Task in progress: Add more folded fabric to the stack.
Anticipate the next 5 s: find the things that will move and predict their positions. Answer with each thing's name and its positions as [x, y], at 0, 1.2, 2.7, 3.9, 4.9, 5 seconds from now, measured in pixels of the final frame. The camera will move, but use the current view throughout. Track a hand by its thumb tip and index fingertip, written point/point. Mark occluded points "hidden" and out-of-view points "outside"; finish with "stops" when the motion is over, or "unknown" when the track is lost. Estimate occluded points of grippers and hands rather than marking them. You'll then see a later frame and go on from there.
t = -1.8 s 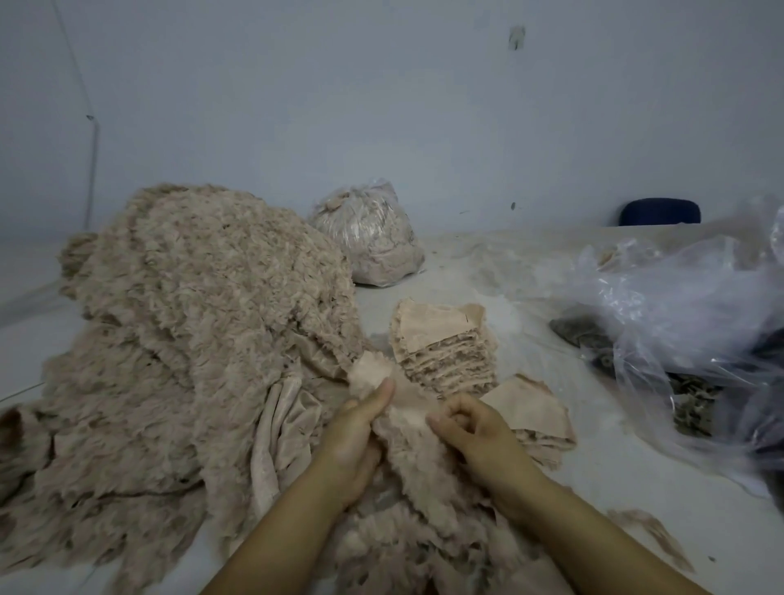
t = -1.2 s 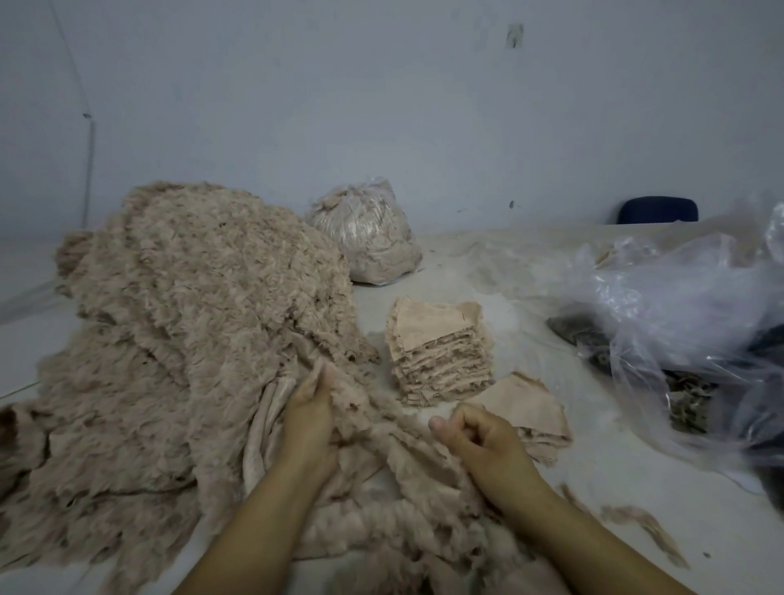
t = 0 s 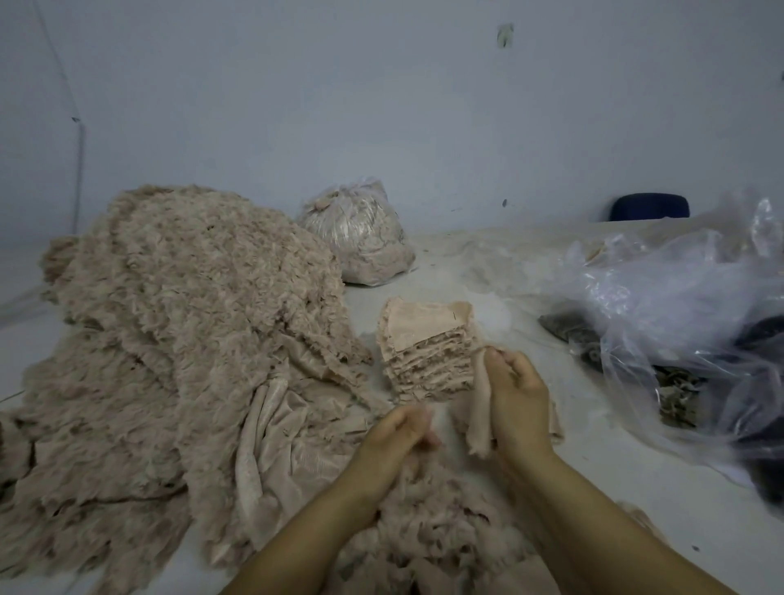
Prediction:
beige cut fabric piece: [479, 405] [499, 404] [524, 402] stops
beige cut fabric piece: hidden hidden [409, 445] [466, 419] [416, 437] [422, 438]
left hand: [436, 413]/[441, 419] [459, 408]/[431, 429] [389, 365]/[402, 387] [386, 381]/[411, 417] [371, 386]/[382, 402] [369, 383]/[379, 400]
right hand: [488, 350]/[478, 361] [521, 392]/[535, 401] [400, 425]/[405, 442] [470, 375]/[464, 373] [430, 421]/[442, 394] [441, 411]/[453, 390]

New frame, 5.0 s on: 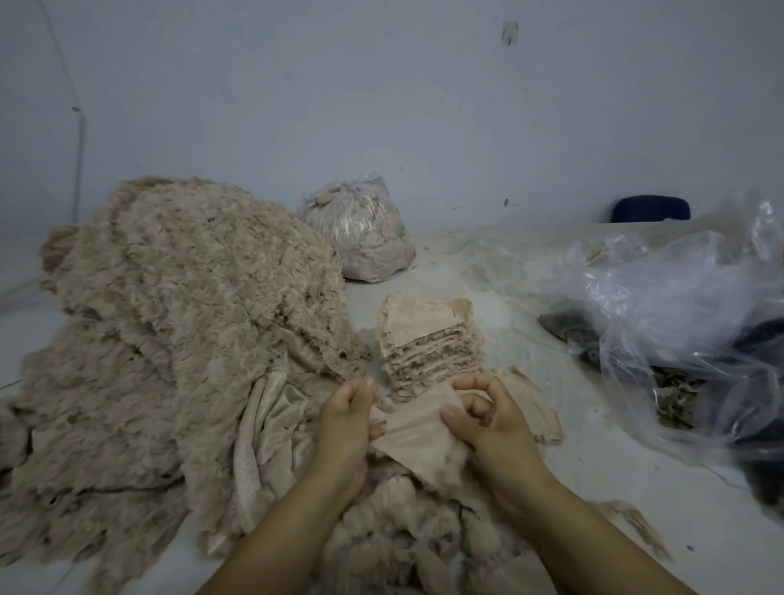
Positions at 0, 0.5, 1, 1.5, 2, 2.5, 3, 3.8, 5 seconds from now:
beige cut fabric piece: [420, 432] [443, 430] [439, 418] [483, 402] [505, 408] stops
beige cut fabric piece: hidden hidden hidden hidden hidden hidden hidden [414, 390] [436, 426]
ragged beige fur fabric sheet: [416, 534] [416, 534] [416, 534] [403, 508] [423, 531] [413, 567] [350, 561] [365, 547] [355, 528]
left hand: [367, 377]/[378, 395] [427, 402]/[420, 421] [411, 390]/[402, 405] [398, 413]/[403, 397] [367, 433]/[352, 454] [358, 466]/[348, 457] [348, 394]/[333, 423] [399, 440]/[407, 430] [421, 431]/[414, 399]
right hand: [440, 407]/[451, 386] [459, 391]/[446, 384] [462, 382]/[457, 367] [511, 372]/[497, 362] [437, 412]/[445, 433] [454, 537]/[439, 540] [365, 477]/[369, 482] [431, 370]/[438, 393] [449, 371]/[450, 386]

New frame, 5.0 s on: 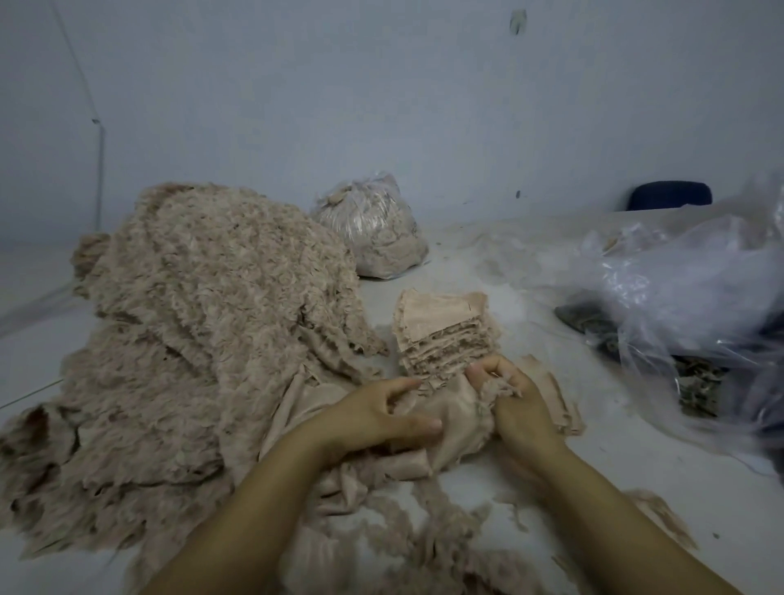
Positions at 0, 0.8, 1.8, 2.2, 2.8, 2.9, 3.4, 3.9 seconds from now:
beige cut fabric piece: [456, 417] [432, 396] [456, 386] [472, 390] [517, 374] [518, 384] [536, 381] [536, 381]
ragged beige fur fabric sheet: [380, 515] [428, 524] [428, 524] [428, 524] [428, 524] [428, 524] [380, 518] [385, 531]
left hand: [441, 423]/[432, 392] [430, 375]/[426, 370] [412, 375]/[406, 398] [456, 367]/[461, 375] [481, 356]/[469, 371] [486, 368]/[469, 373] [386, 457]/[384, 451] [412, 410]/[400, 415]
right hand: [466, 364]/[467, 378] [462, 502]/[427, 442] [480, 358]/[470, 362] [472, 353]/[455, 360] [533, 351]/[538, 362] [529, 364]/[542, 366] [462, 391]/[446, 383] [492, 431]/[475, 449]

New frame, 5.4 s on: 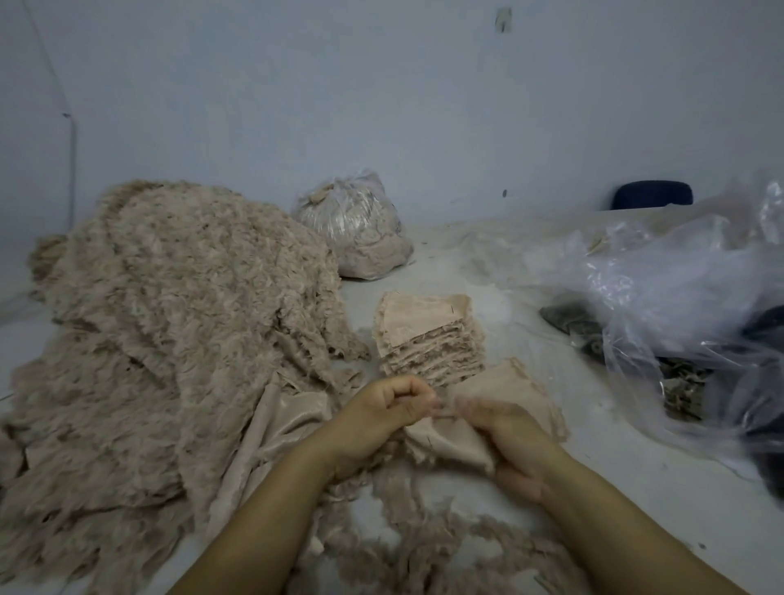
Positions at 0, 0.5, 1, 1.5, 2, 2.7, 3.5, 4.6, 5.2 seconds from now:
beige cut fabric piece: [450, 438] [441, 422] [488, 384] [522, 385] stops
beige cut fabric piece: hidden hidden hidden hidden [406, 432] [402, 459] [453, 387] [448, 431] [437, 449]
ragged beige fur fabric sheet: [404, 540] [404, 540] [404, 540] [373, 531] [372, 538] [361, 552] [376, 540] [380, 528] [382, 529]
left hand: [436, 403]/[437, 409] [421, 389]/[420, 408] [401, 383]/[396, 407] [372, 468]/[380, 431] [412, 429]/[413, 404] [409, 429]/[409, 431] [393, 380]/[386, 413] [436, 430]/[425, 442] [400, 390]/[409, 415]
right hand: [449, 403]/[435, 416] [467, 389]/[445, 383] [505, 352]/[492, 332] [465, 383]/[454, 378] [421, 416]/[416, 421] [414, 396]/[408, 410] [469, 379]/[485, 358] [458, 371]/[457, 392] [434, 395]/[447, 426]

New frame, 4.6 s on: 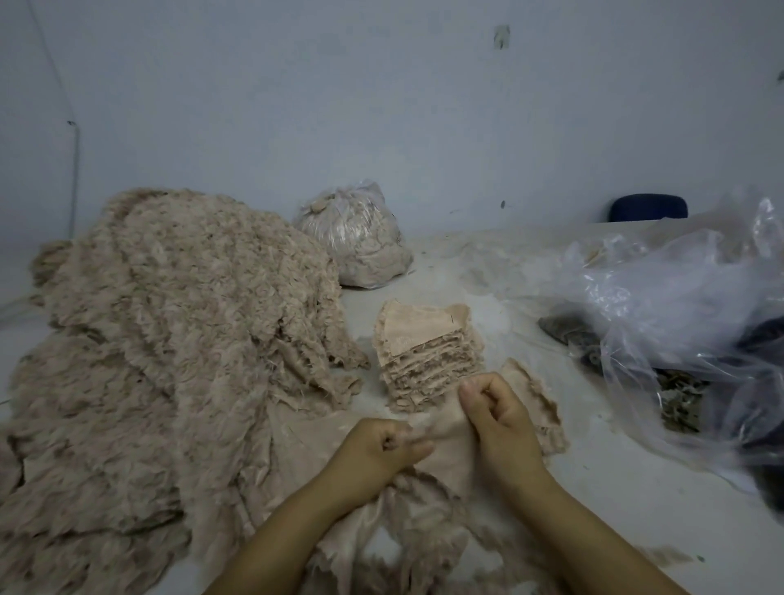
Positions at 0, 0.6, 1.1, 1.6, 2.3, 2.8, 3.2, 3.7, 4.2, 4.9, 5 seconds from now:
beige cut fabric piece: [448, 442] [437, 461] [429, 472] [438, 436] [442, 441] [451, 437] [434, 438] [502, 402] [512, 401] stops
beige cut fabric piece: hidden hidden hidden hidden hidden hidden hidden hidden [355, 488] [409, 473] [403, 462]
ragged beige fur fabric sheet: [380, 540] [382, 541] [378, 546] [375, 551] [378, 542] [378, 538] [378, 538] [368, 518] [370, 572] [355, 556] [358, 551]
left hand: [436, 440]/[425, 452] [400, 399]/[409, 425] [408, 411]/[410, 432] [434, 446]/[440, 440] [416, 436]/[398, 439] [386, 388]/[392, 424] [421, 416]/[405, 447] [411, 424]/[407, 437] [381, 429]/[377, 441] [416, 422]/[418, 398] [424, 426]/[415, 426]
right hand: [458, 381]/[457, 403] [434, 405]/[447, 437] [418, 417]/[443, 452] [463, 382]/[443, 396] [451, 395]/[451, 414] [459, 389]/[446, 398] [454, 387]/[443, 393] [525, 367]/[541, 362] [366, 473]/[384, 486] [396, 468]/[391, 441] [400, 445]/[393, 432]

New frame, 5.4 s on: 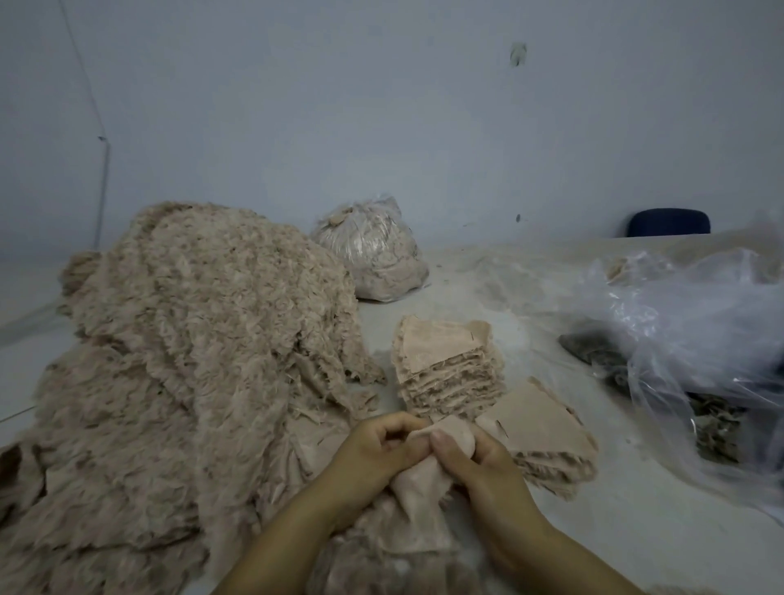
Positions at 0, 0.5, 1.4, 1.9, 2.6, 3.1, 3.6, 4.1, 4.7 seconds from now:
beige cut fabric piece: [426, 476] [451, 490] [426, 545] [485, 509] [441, 482] [469, 496] [534, 413] [555, 434] [555, 434]
beige cut fabric piece: hidden hidden hidden hidden hidden hidden [346, 464] [378, 489] [423, 450]
ragged beige fur fabric sheet: [380, 558] [395, 581] outside outside [401, 574] [401, 574] [401, 574] [401, 574] [392, 571]
left hand: [435, 441]/[437, 440] [430, 429]/[424, 455] [430, 443]/[421, 478] [434, 461]/[396, 497] [408, 426]/[413, 432] [441, 426]/[442, 432] [488, 382]/[474, 402] [395, 451]/[368, 438] [388, 404]/[368, 439]
right hand: [430, 434]/[418, 431] [415, 458]/[413, 460] [404, 472]/[406, 478] [488, 409]/[497, 444] [432, 458]/[446, 433] [465, 408]/[480, 445] [529, 367]/[549, 398] [517, 381]/[512, 381] [445, 419]/[428, 431]

